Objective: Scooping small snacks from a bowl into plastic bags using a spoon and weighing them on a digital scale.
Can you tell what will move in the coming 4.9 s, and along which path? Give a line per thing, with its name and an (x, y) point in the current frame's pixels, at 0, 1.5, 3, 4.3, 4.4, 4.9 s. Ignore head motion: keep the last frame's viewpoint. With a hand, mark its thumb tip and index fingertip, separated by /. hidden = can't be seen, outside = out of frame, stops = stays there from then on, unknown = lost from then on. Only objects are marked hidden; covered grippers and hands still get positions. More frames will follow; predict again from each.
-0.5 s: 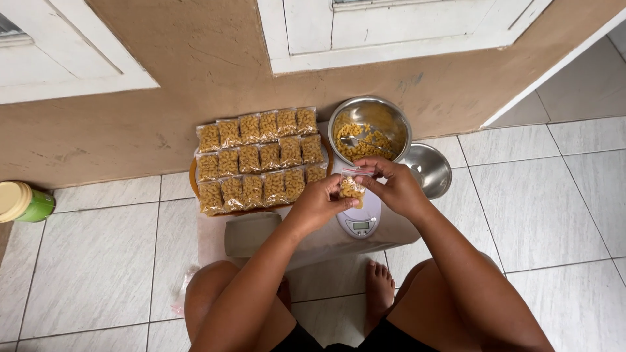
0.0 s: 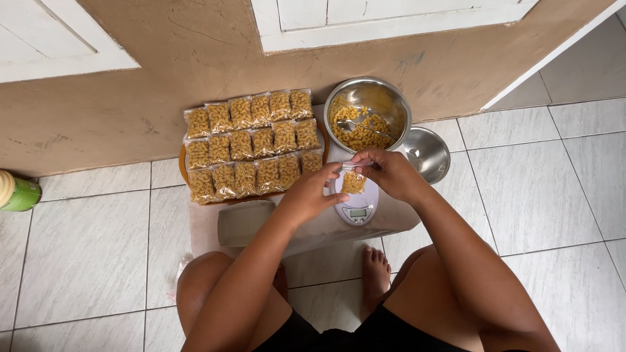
small plastic bag of snacks: (353, 181) (364, 169) (355, 186) (358, 189) (358, 193) (337, 184)
left hand: (348, 195)/(340, 162) (348, 239)/(357, 223) (300, 194)/(297, 173) (303, 196)/(300, 176) (303, 196)/(301, 176) (317, 199)/(317, 172)
right hand: (358, 170)/(354, 161) (371, 159)/(368, 152) (358, 167)/(347, 157) (367, 174)/(352, 166) (362, 176)/(354, 167) (349, 176)/(351, 176)

